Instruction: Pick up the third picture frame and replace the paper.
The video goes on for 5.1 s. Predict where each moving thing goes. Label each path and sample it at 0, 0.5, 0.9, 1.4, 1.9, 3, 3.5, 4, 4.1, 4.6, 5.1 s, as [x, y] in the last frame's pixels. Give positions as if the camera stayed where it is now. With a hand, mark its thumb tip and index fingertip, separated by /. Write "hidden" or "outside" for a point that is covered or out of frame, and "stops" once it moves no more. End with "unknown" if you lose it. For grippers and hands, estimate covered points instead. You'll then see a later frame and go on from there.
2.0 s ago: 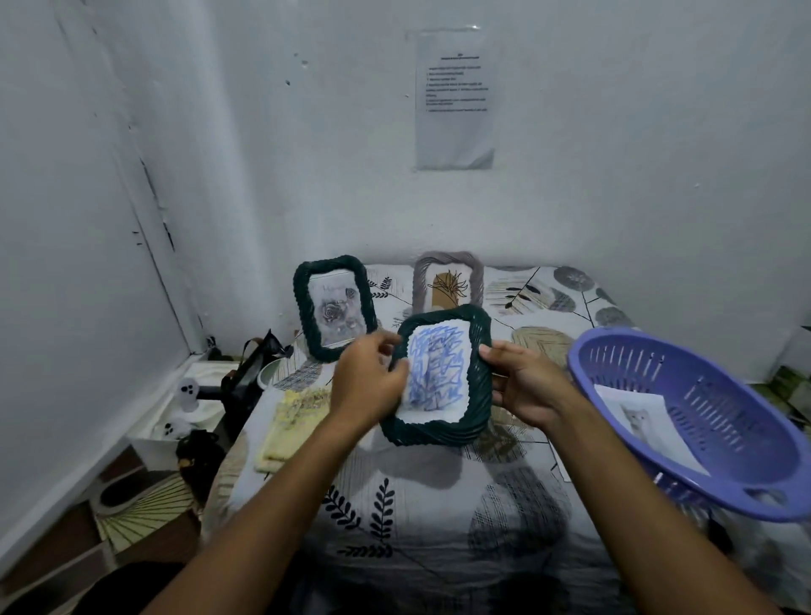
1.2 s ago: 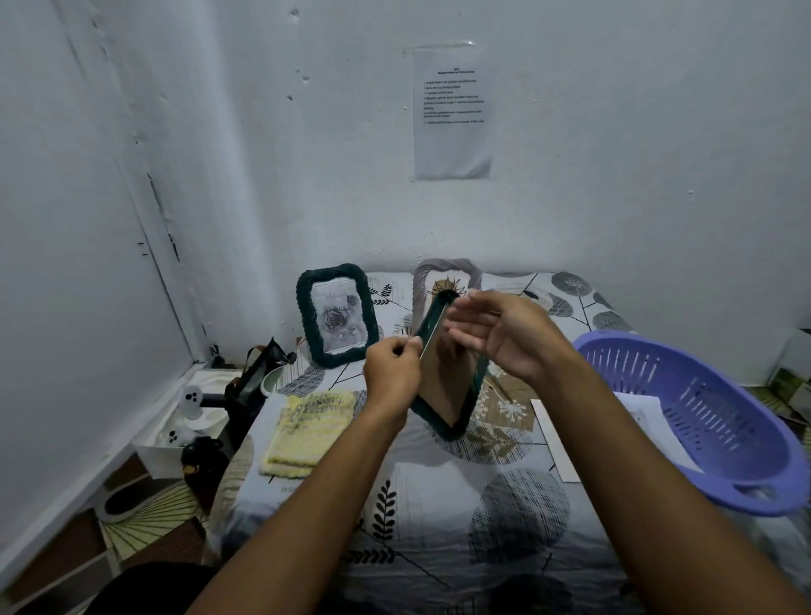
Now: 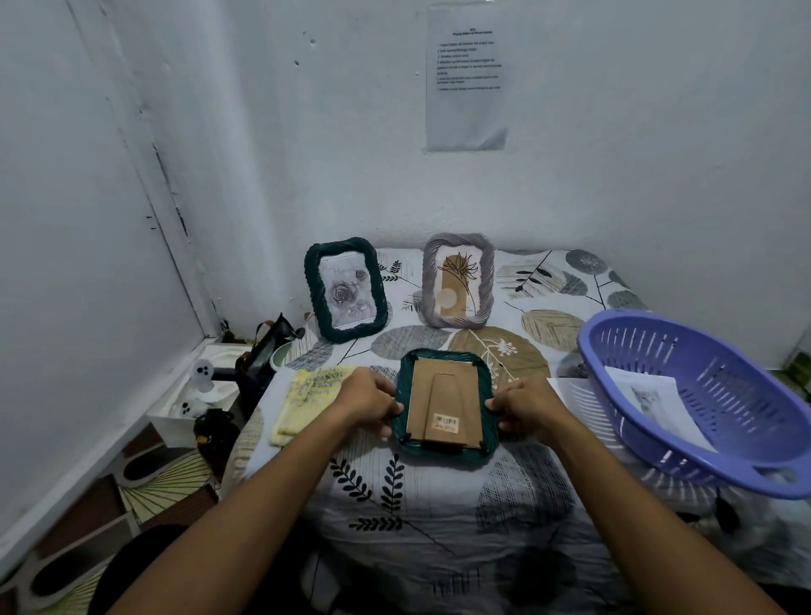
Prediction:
left hand: [397, 410]/[395, 397] [399, 427]/[394, 415] [399, 428]/[390, 411] [419, 360]/[408, 367] [420, 368]/[411, 368] [417, 375]/[399, 361] [415, 429]/[402, 421] [418, 436]/[390, 411] [417, 435]/[390, 411] [413, 432]/[392, 412] [409, 432]/[393, 413]
right hand: [489, 409]/[493, 403] [486, 411]/[494, 411] [485, 411]/[492, 412] [469, 367]/[475, 371] [465, 371]/[473, 374] [474, 380]/[483, 381] [475, 438]/[492, 427] [473, 436]/[494, 420] [474, 436]/[493, 419] [478, 436]/[494, 433] [481, 436]/[490, 429]

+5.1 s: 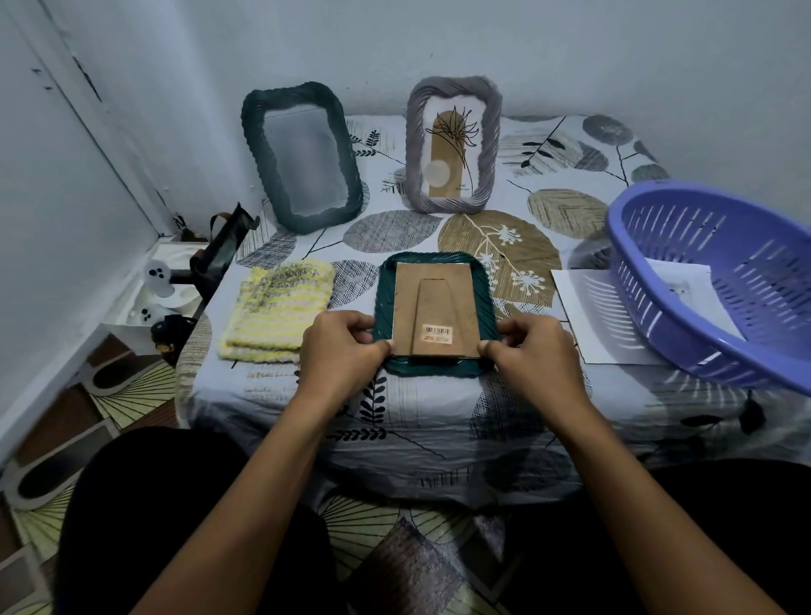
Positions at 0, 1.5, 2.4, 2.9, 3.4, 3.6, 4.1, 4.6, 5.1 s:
dark green woven picture frame with blue-scribbled pane: [435, 313] [435, 313] [436, 314] [433, 316] [422, 323] [421, 323] [420, 322] stops
brown cardboard frame backing with stand: [435, 309] [435, 309] [436, 309] [432, 309] [421, 316] [420, 317] [420, 307] stops
left hand: [392, 338]/[372, 317] [390, 337]/[374, 321] [381, 316]/[371, 306] [368, 301]/[370, 301] [354, 306]/[362, 306] [354, 306]/[361, 305] [356, 309]/[354, 308] [264, 295]/[247, 279] [264, 295]/[246, 292]
right hand: [478, 340]/[489, 332] [482, 338]/[495, 331] [491, 317]/[494, 317] [489, 303]/[481, 303] [478, 309]/[477, 310] [478, 308]/[479, 309] [443, 288]/[445, 283] [348, 290]/[337, 298] [309, 292]/[321, 285]

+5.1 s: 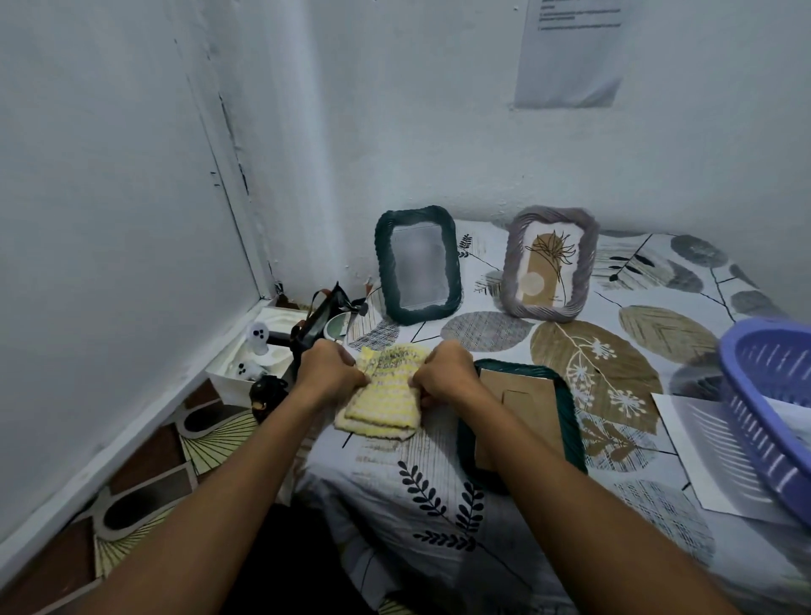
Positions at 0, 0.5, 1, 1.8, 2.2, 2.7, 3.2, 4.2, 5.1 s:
dark green woven picture frame with blue-scribbled pane: [522, 422] [522, 422] [522, 422] [488, 431] [483, 431] [483, 433] [484, 434] [504, 455] [504, 455]
brown cardboard frame backing with stand: [525, 415] [525, 415] [525, 415] [492, 431] [486, 431] [486, 432] [486, 433] [500, 394] [514, 406]
folded yellow cloth: [384, 392] [382, 363] stops
left hand: [371, 379]/[356, 374] [368, 351]/[355, 346] [455, 375]/[450, 365] [436, 417]/[429, 408] [433, 417]/[426, 406] [456, 434]/[452, 411] [450, 421]/[451, 405] [457, 377]/[452, 366] [471, 387]/[467, 380]
right hand: [411, 382]/[421, 376] [407, 354]/[416, 352] [524, 360]/[531, 363] [553, 436]/[547, 429] [545, 425]/[544, 424] [516, 414]/[504, 417] [491, 414]/[498, 420] [503, 376]/[508, 380] [515, 407]/[533, 386]

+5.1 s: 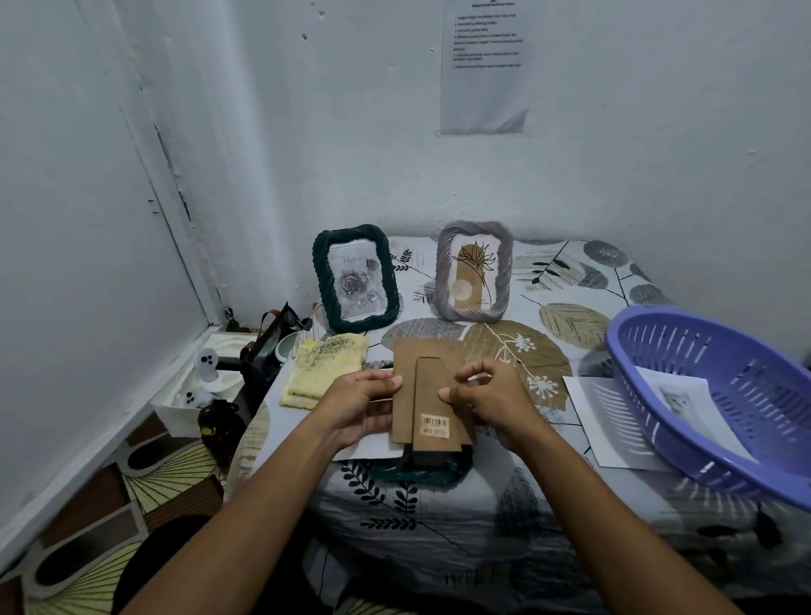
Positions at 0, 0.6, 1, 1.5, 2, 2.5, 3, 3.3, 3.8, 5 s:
brown cardboard frame backing with stand: [432, 393] [469, 393] [501, 400] [522, 415] [515, 421] [525, 416] stops
plain white paper sheet: [370, 445] [370, 445] [370, 445] [370, 445] [370, 445] [370, 445] [370, 445] [396, 425] [382, 414] [442, 368]
left hand: [404, 385]/[400, 378] [435, 381]/[437, 381] [460, 398]/[453, 385] [497, 443]/[488, 385] [494, 443]/[489, 404] [499, 444]/[491, 403] [495, 421]/[489, 385] [427, 397]/[419, 371] [399, 426]/[396, 393] [425, 361]/[425, 354]
right hand: [441, 397]/[456, 378] [474, 398]/[491, 378] [505, 403]/[521, 383] [523, 413]/[537, 396] [516, 415]/[526, 400] [503, 443]/[497, 410] [505, 435]/[497, 407] [466, 391]/[456, 385] [428, 398]/[418, 398] [469, 365]/[470, 351]

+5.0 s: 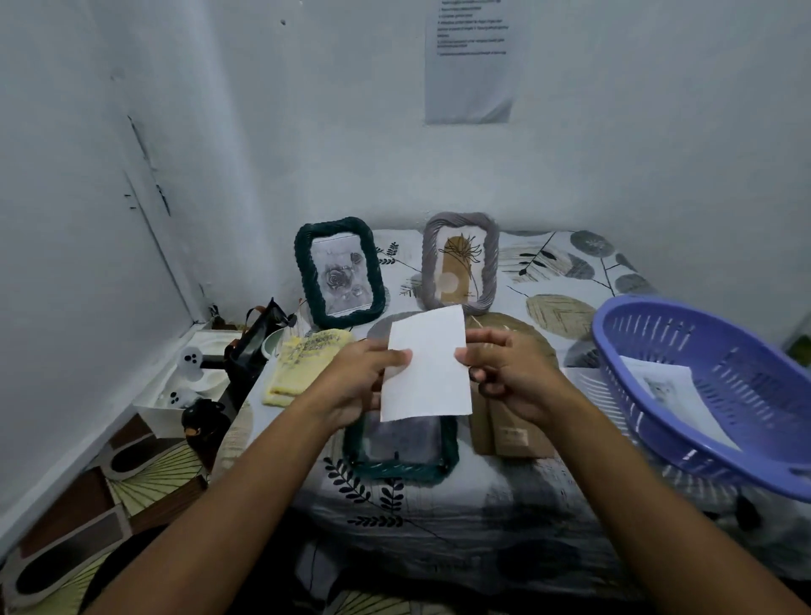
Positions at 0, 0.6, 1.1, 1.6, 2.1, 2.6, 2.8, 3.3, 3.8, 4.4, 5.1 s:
plain white paper sheet: [426, 364] [570, 384] [591, 405] [607, 411] [611, 419] [605, 422] stops
paper with a cat picture: [672, 399] [672, 399] [672, 399] [672, 399] [672, 399] [675, 404] [677, 408] [666, 408] [670, 409] [678, 407] [729, 373]
purple plastic basket: [710, 393] [710, 393] [711, 392] [708, 391] [703, 391] [689, 394] [689, 396] [688, 395] [687, 396] [688, 394] [703, 391]
left hand: [410, 356]/[410, 349] [548, 371]/[538, 367] [564, 378]/[564, 383] [589, 388]/[589, 394] [581, 373]/[568, 390] [654, 336]/[609, 320] [666, 353]/[615, 330] [667, 353]/[614, 330] [666, 355]/[617, 330] [665, 354]/[616, 330] [686, 325]/[660, 310]
right hand: [455, 359]/[456, 345] [615, 366]/[629, 367] [626, 376]/[625, 387] [628, 374]/[627, 383] [618, 377]/[621, 389] [686, 406]/[714, 405] [680, 423]/[715, 409] [697, 430]/[720, 419] [689, 421]/[718, 412] [707, 414]/[719, 416] [731, 344]/[740, 349]

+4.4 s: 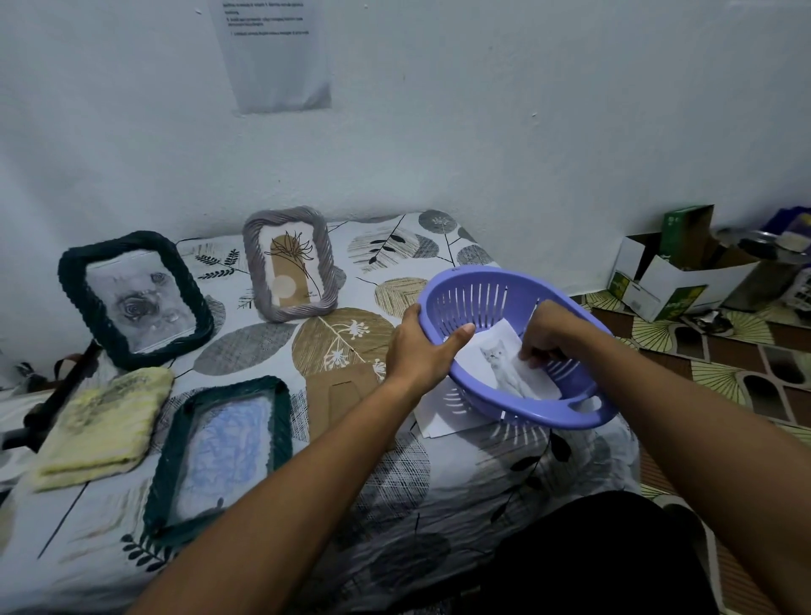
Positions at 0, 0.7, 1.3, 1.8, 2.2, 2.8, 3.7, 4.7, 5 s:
paper with a cat picture: [504, 364] [522, 328] [433, 309] [274, 322] [223, 401] [211, 448] [208, 456] stops
left hand: [471, 323]/[434, 307] [475, 293]/[457, 282] [420, 245]/[427, 256] [248, 303]/[253, 299] [209, 402]/[202, 398] [200, 444]/[186, 437] [178, 500]/[212, 424] stops
right hand: [526, 365]/[534, 364] [524, 301]/[531, 303] [424, 258]/[416, 269] [312, 299]/[320, 297] [270, 381]/[280, 378] [257, 431]/[271, 431] [251, 485]/[262, 418] [253, 491]/[258, 411] [252, 494]/[258, 413]

